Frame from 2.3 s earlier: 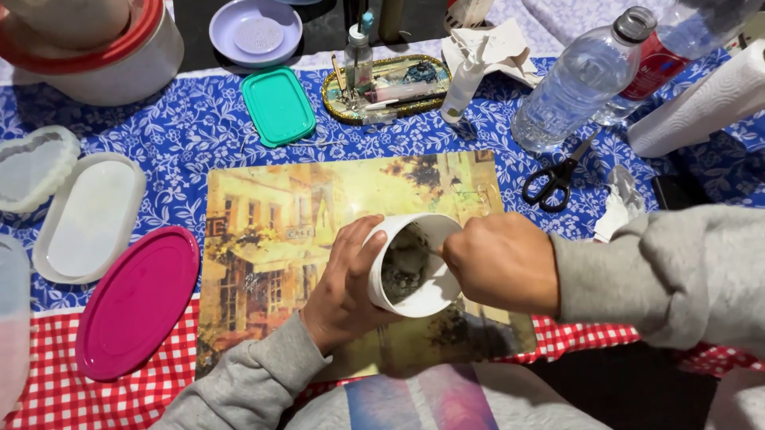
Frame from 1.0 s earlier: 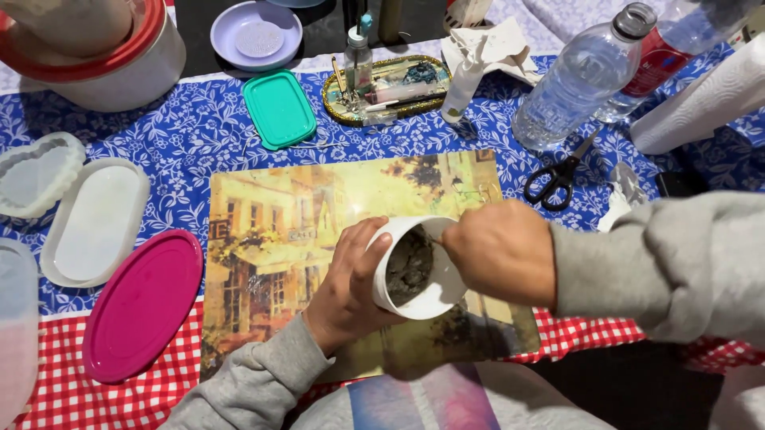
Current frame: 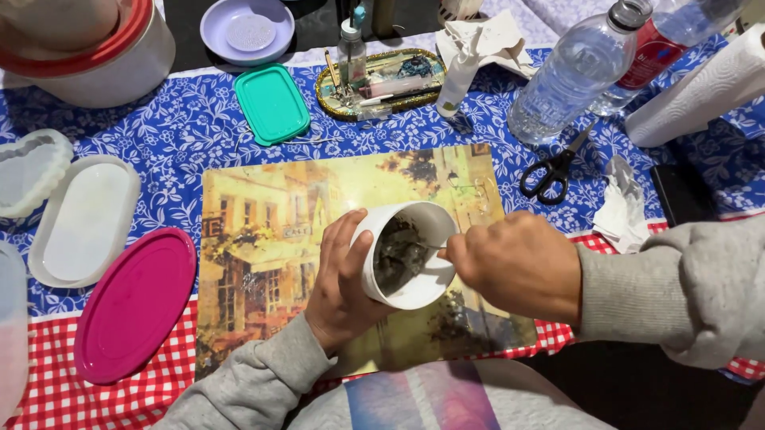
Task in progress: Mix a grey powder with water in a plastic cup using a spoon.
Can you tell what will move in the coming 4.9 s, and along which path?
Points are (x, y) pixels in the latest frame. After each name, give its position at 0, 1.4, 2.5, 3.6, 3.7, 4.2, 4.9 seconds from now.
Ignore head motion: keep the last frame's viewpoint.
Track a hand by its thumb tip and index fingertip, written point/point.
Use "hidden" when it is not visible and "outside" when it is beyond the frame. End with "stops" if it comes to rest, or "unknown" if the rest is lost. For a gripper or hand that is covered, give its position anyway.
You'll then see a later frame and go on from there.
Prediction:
white plastic cup: (406, 254) (405, 254) (405, 258) (390, 248) (392, 251) (388, 248) (396, 260)
metal spoon: (428, 248) (429, 270) (409, 252) (428, 239) (430, 241) (425, 237) (437, 257)
clear uncapped water bottle: (574, 74) (574, 74) (574, 74) (576, 76) (577, 76) (592, 91) (505, 188)
left hand: (415, 289)/(366, 237) (413, 309)/(363, 231) (406, 310)/(364, 228) (397, 304)/(347, 212) (398, 305)/(347, 213) (393, 303)/(343, 209) (397, 319)/(358, 217)
right hand: (473, 262)/(481, 254) (451, 281)/(487, 296) (438, 266)/(464, 257) (541, 116)/(631, 70) (535, 104)/(626, 69) (553, 104)/(637, 62) (484, 226)/(513, 134)

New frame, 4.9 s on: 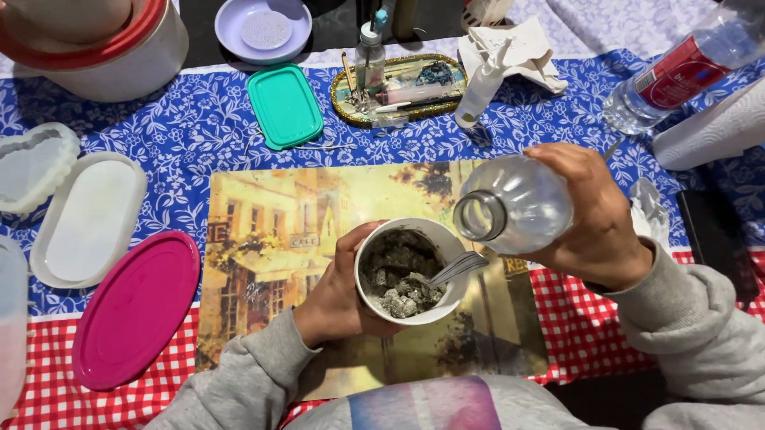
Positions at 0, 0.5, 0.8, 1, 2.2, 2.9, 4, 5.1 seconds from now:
white plastic cup: (410, 271) (410, 271) (410, 270) (410, 270) (410, 271) (416, 280) (406, 256) (410, 260)
metal spoon: (452, 270) (452, 270) (452, 269) (452, 268) (450, 267) (461, 275) (408, 257) (419, 237)
clear uncapped water bottle: (526, 203) (522, 192) (526, 187) (527, 185) (575, 104) (612, 87) (605, 90) (605, 90)
left hand: (408, 330)/(374, 226) (408, 330)/(372, 226) (406, 331)/(373, 224) (409, 327)/(374, 224) (405, 332)/(372, 228) (415, 332)/(369, 229) (415, 296)/(363, 229) (420, 304)/(374, 236)
right hand: (503, 242)/(539, 152) (496, 223)/(515, 153) (508, 209)/(517, 150) (501, 207)/(518, 145) (532, 159)/(590, 57) (579, 114)/(650, 67) (461, 267)/(465, 246) (454, 254)/(470, 250)

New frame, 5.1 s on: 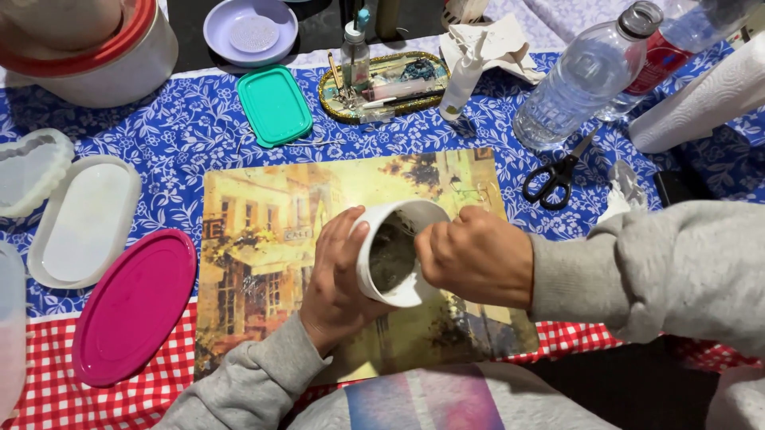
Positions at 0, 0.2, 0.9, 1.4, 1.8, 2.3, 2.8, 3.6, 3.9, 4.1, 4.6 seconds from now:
white plastic cup: (399, 253) (402, 254) (405, 257) (405, 259) (404, 258) (405, 261) (403, 257) (415, 268) (416, 268) (410, 259) (409, 255)
metal spoon: (408, 231) (417, 237) (421, 261) (410, 268) (418, 242) (418, 242) (416, 241) (437, 264) (427, 280) (420, 272) (422, 249)
left hand: (411, 298)/(363, 229) (409, 299)/(363, 224) (415, 303)/(367, 233) (414, 305)/(361, 231) (412, 302)/(361, 230) (414, 297)/(361, 235) (414, 299)/(360, 230) (426, 311)/(382, 242) (428, 307)/(381, 245) (421, 301)/(374, 236) (415, 304)/(364, 227)
right hand: (442, 247)/(458, 242) (459, 250)/(462, 244) (438, 261)/(462, 278) (436, 267)/(457, 268) (448, 251)/(467, 248) (443, 247)/(465, 248) (457, 259)/(467, 251) (456, 262)/(472, 260) (442, 273)/(466, 294) (437, 267)/(461, 291) (473, 269)/(480, 254)

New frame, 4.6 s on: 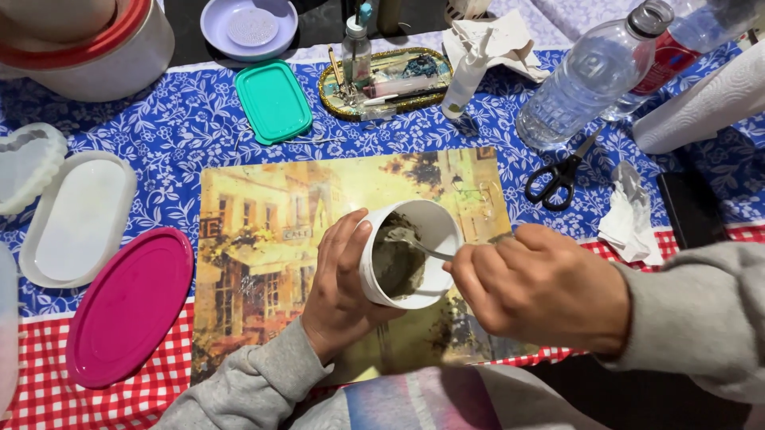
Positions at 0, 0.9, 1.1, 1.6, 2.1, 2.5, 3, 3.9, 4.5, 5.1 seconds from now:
white plastic cup: (410, 254) (419, 266) (421, 272) (413, 261) (411, 256) (413, 258) (423, 271) stops
metal spoon: (424, 248) (436, 265) (427, 280) (423, 270) (417, 254) (425, 240) (437, 273) (448, 273) (422, 289) (434, 246)
left hand: (416, 303)/(365, 226) (431, 309)/(386, 238) (433, 311)/(390, 250) (423, 290)/(377, 238) (417, 306)/(370, 229) (418, 312)/(374, 229) (434, 317)/(391, 244) (425, 308)/(381, 241) (425, 314)/(380, 236) (431, 316)/(389, 242)
right hand: (476, 269)/(483, 253) (459, 271)/(465, 267) (444, 272)/(463, 280) (446, 272)/(471, 293) (452, 267)/(470, 246) (457, 251)/(465, 243) (471, 280)/(475, 277) (494, 295)/(491, 281) (462, 292)/(467, 282) (466, 257)/(482, 250)

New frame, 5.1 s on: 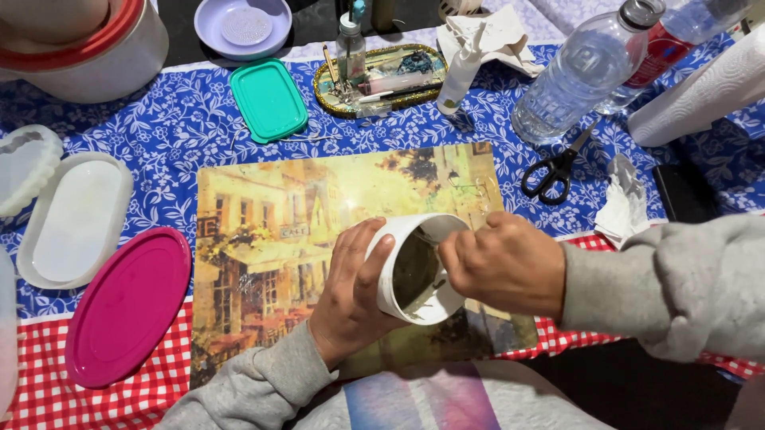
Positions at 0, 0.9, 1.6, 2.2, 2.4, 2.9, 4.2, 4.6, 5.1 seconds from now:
white plastic cup: (420, 268) (410, 253) (411, 256) (414, 261) (416, 259) (417, 267) (413, 268) (414, 269) (413, 274)
metal spoon: (432, 244) (430, 268) (424, 273) (421, 272) (435, 261) (427, 244) (413, 285) (426, 243) (406, 280)
left hand: (429, 313)/(386, 239) (418, 297)/(373, 230) (422, 301)/(373, 229) (425, 299)/(378, 239) (422, 300)/(379, 234) (424, 302)/(380, 243) (419, 314)/(378, 244) (420, 314)/(374, 242) (416, 301)/(377, 249)
right hand: (464, 254)/(479, 246) (449, 267)/(475, 284) (453, 276)/(460, 268) (439, 273)/(457, 267) (463, 276)/(486, 266) (449, 259)/(469, 248) (449, 280)/(450, 264) (439, 252)/(460, 251) (415, 270)/(440, 270)

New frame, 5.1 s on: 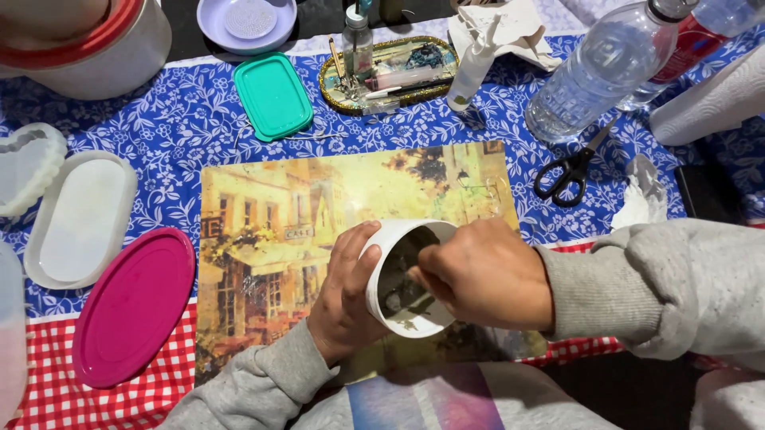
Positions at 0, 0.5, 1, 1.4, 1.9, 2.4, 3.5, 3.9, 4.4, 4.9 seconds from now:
metal spoon: (408, 282) (411, 262) (442, 275) (420, 282) (422, 233) hidden (437, 259) (439, 274) (442, 252) (445, 259)
left hand: (418, 303)/(376, 252) (416, 319)/(378, 236) (432, 317)/(390, 245) (424, 303)/(385, 247) (421, 301)/(378, 236) (423, 319)/(402, 237) (423, 304)/(394, 247) (426, 307)/(389, 245) (424, 298)/(389, 242) (426, 309)/(389, 244)
right hand: (416, 272)/(442, 273) (450, 255)/(448, 239) (477, 279)/(480, 278) (430, 279)/(454, 302) (462, 248)/(456, 223) (458, 281)/(480, 273) (451, 269)/(474, 267) (451, 286)/(477, 279) (464, 262)/(493, 263) (482, 275)/(488, 263)

